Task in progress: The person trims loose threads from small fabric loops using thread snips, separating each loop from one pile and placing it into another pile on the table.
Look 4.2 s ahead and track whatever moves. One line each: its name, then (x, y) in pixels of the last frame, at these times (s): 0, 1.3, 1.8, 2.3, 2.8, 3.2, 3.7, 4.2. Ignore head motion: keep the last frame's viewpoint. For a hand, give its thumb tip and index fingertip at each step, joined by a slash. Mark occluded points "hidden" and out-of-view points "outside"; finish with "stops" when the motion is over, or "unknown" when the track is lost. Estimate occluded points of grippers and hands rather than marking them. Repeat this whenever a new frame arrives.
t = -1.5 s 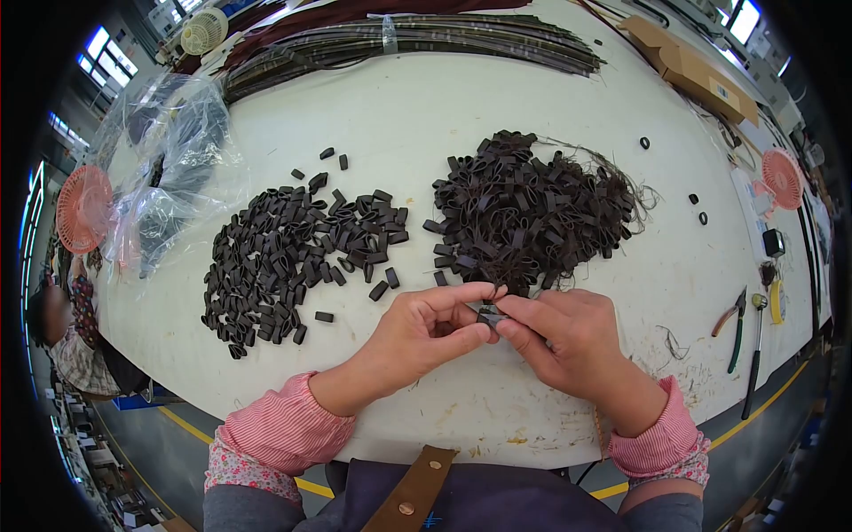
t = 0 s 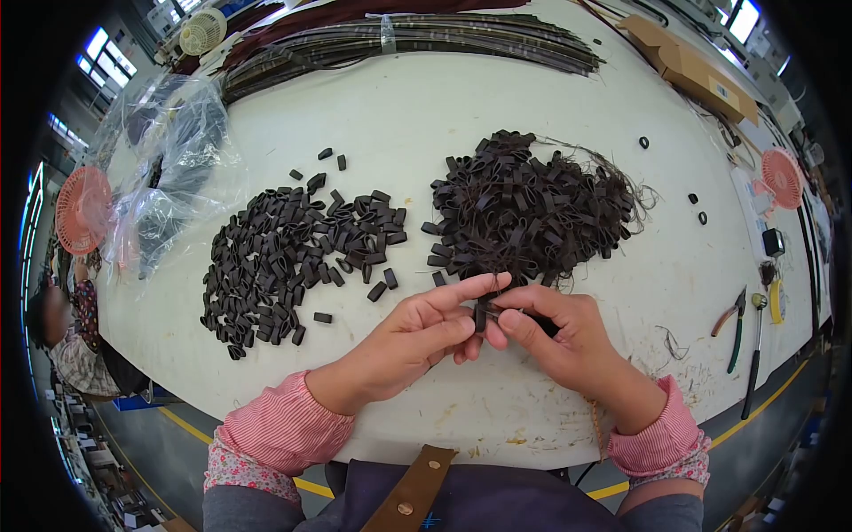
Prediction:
black-handled thread snips: (524, 319) (524, 310) (523, 314) (527, 313) (533, 299) (516, 327) (505, 323) (520, 322)
small dark fabric loop: (479, 318) hidden hidden (382, 280) stops
small dark fabric loop: hidden hidden (451, 275) (460, 316) (475, 320) stops
left hand: (475, 322)/(500, 277) (433, 278)/(451, 258) (435, 289)/(444, 276) (463, 313)/(468, 305) (481, 340)/(490, 287) (484, 339)/(490, 280) (487, 344)/(495, 283) (475, 325)/(492, 275)
right hand: (507, 321)/(503, 305) (526, 319)/(517, 286) (526, 324)/(513, 291) (524, 323)/(511, 289) (521, 311)/(521, 274) (506, 331)/(503, 312) (504, 332)/(500, 314) (506, 327)/(501, 306)

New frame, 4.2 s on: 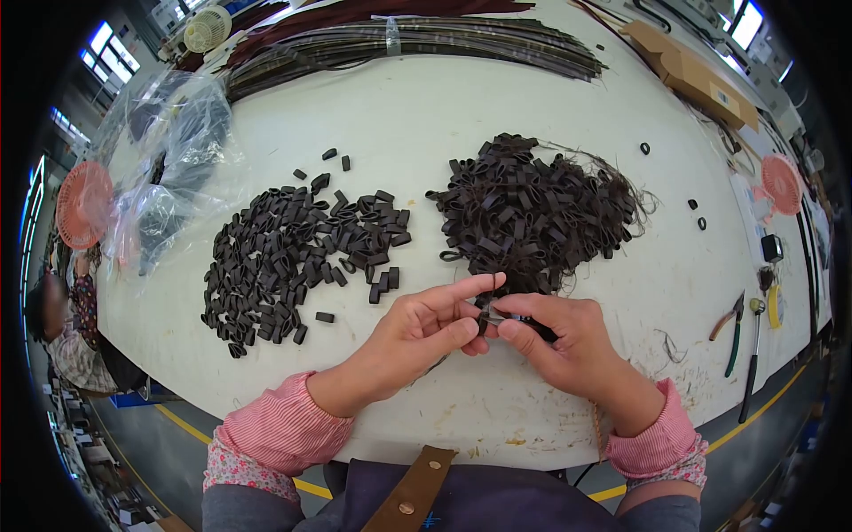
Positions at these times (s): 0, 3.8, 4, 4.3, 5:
black-handled thread snips: (522, 323) (618, 328) (618, 328) (618, 328) (617, 319)
left hand: (478, 326)/(494, 277) (419, 286)/(438, 275) (418, 294)/(438, 280) (436, 291)/(428, 249) (364, 240)/(365, 206)

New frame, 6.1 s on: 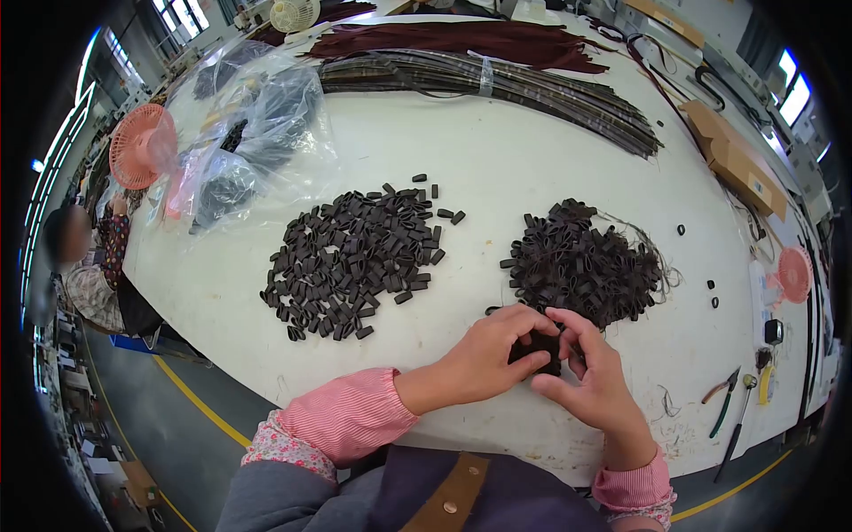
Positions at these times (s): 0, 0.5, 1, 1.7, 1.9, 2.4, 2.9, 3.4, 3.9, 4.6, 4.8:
black-handled thread snips: (575, 354) (592, 355) (582, 345) (566, 359) (562, 359) (559, 358) (573, 359) (576, 364) (585, 350) (587, 340) (589, 347)
small dark fabric loop: hidden hidden (552, 378) (548, 348) (548, 349) (547, 347) (547, 342) (552, 352) (520, 314) (464, 224) (464, 224)
tangled clump of dark loops with threads: (535, 351) (552, 345) (552, 332) hidden hidden hidden hidden hidden hidden hidden hidden
left hand: (542, 351)/(552, 334) (531, 354)/(537, 341) (552, 380)/(559, 369) (550, 361)/(563, 323) (549, 363)/(564, 324) (549, 362)/(564, 322) (551, 354)/(563, 314) (550, 352)/(574, 326) (515, 319)/(542, 301) (521, 359)/(523, 337) (522, 360)/(529, 338)
right hand: (547, 361)/(558, 322) (570, 352)/(577, 328) (584, 341)/(585, 319) (568, 360)/(573, 339) (564, 360)/(570, 339) (566, 359)/(572, 338) (569, 357)/(574, 339) (568, 357)/(564, 339) (571, 349)/(576, 326) (588, 343)/(594, 313) (582, 342)/(595, 309)

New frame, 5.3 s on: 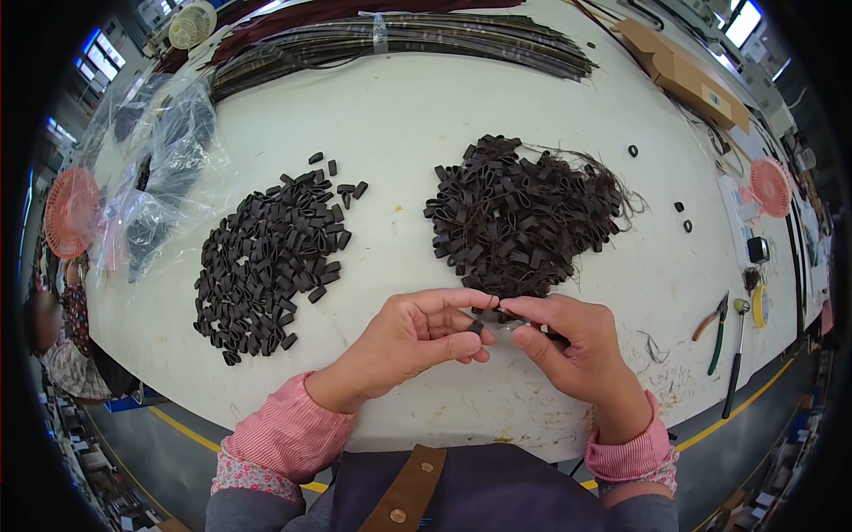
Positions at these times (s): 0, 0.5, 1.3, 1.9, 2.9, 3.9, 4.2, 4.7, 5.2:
black-handled thread snips: (532, 326) (508, 331) (497, 339) (520, 327) (519, 340) (531, 299) (535, 318) (506, 329) (526, 326)
left hand: (478, 343)/(494, 306) (481, 343)/(494, 292) (483, 351)/(499, 303) (469, 322)/(490, 285) (478, 328)/(507, 300) (476, 338)/(479, 327) (483, 339)/(494, 291) (487, 342)/(498, 290) (472, 318)/(491, 277)
right hand: (519, 330)/(516, 301) (505, 336)/(500, 318) (497, 346)/(494, 324) (508, 333)/(503, 313) (498, 343)/(488, 327) (521, 312)/(522, 273) (525, 324)/(527, 290) (504, 337)/(502, 315) (509, 330)/(506, 307)

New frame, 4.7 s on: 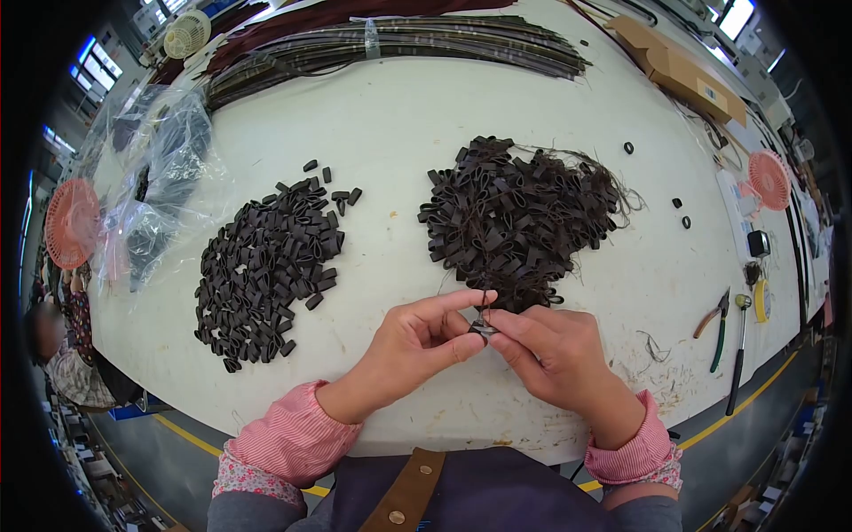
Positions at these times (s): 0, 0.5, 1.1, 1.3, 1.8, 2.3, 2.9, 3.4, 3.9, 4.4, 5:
black-handled thread snips: (501, 332) (520, 329) (537, 314) (541, 304) (541, 302) (541, 302) (506, 331) (504, 329) (518, 331) (534, 315) (521, 310)
small dark fabric loop: (478, 331) (467, 322) (420, 280) (401, 273) (356, 256) stops
small dark fabric loop: hidden hidden hidden hidden (467, 306) (485, 358) (475, 326) (478, 328) (473, 329) (429, 286) (365, 199)
left hand: (481, 346)/(492, 294) (465, 322)/(485, 280) (424, 290)/(440, 258) (426, 289)/(434, 257) (463, 315)/(466, 298) (483, 346)/(507, 335) (481, 342)/(492, 286) (482, 345)/(494, 291) (468, 323)/(498, 289) (426, 292)/(451, 264) (460, 320)/(464, 299)
right hand: (499, 340)/(496, 318) (503, 333)/(500, 310) (515, 316)/(511, 295) (522, 305)/(520, 282) (524, 304)/(523, 280) (527, 304)/(528, 276) (503, 338)/(499, 317) (502, 339)/(499, 318) (502, 335)/(496, 314) (514, 319)/(508, 296) (514, 322)/(512, 290)

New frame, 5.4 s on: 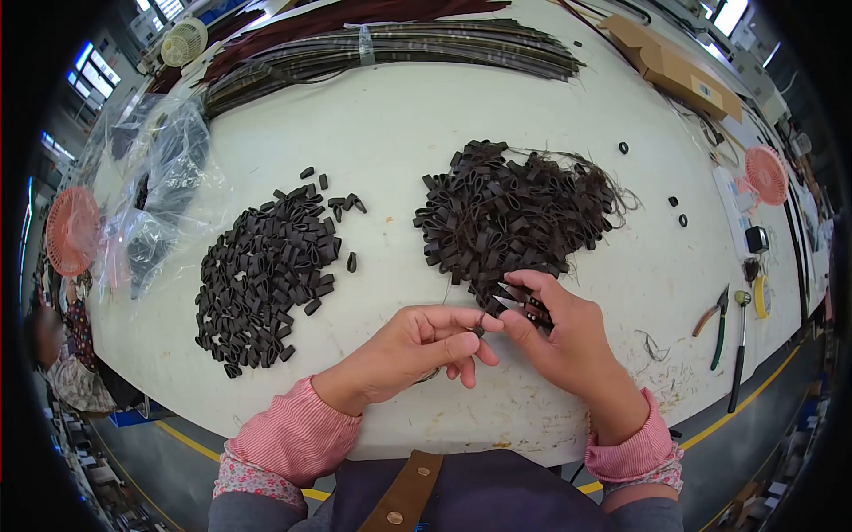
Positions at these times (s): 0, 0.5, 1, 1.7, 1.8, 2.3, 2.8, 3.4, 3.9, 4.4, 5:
black-handled thread snips: (524, 305) (498, 328) (494, 329) (494, 327) (494, 327) (518, 325) (519, 334) (517, 325) (535, 298) (504, 326) (514, 336)
small dark fabric loop: (477, 332) (473, 325) (476, 332) (475, 331) (476, 331) (464, 319) (475, 338) hidden hidden hidden hidden
left hand: (478, 341)/(499, 321) (477, 335)/(488, 283) (480, 339)/(489, 282) (480, 339)/(489, 281) (482, 340)/(490, 281) (465, 317)/(482, 270) (473, 326)/(494, 281) (425, 296)/(434, 275) (471, 338)/(484, 324) (474, 333)/(485, 287) (485, 351)/(498, 310)
right hand: (511, 317)/(516, 282) (497, 341)/(495, 315) (497, 340)/(495, 316) (494, 341)/(495, 314) (493, 341)/(495, 314) (505, 329)/(501, 306) (495, 338)/(488, 320) (489, 336)/(489, 289) (515, 309)/(528, 261) (508, 336)/(502, 310) (492, 341)/(492, 324)

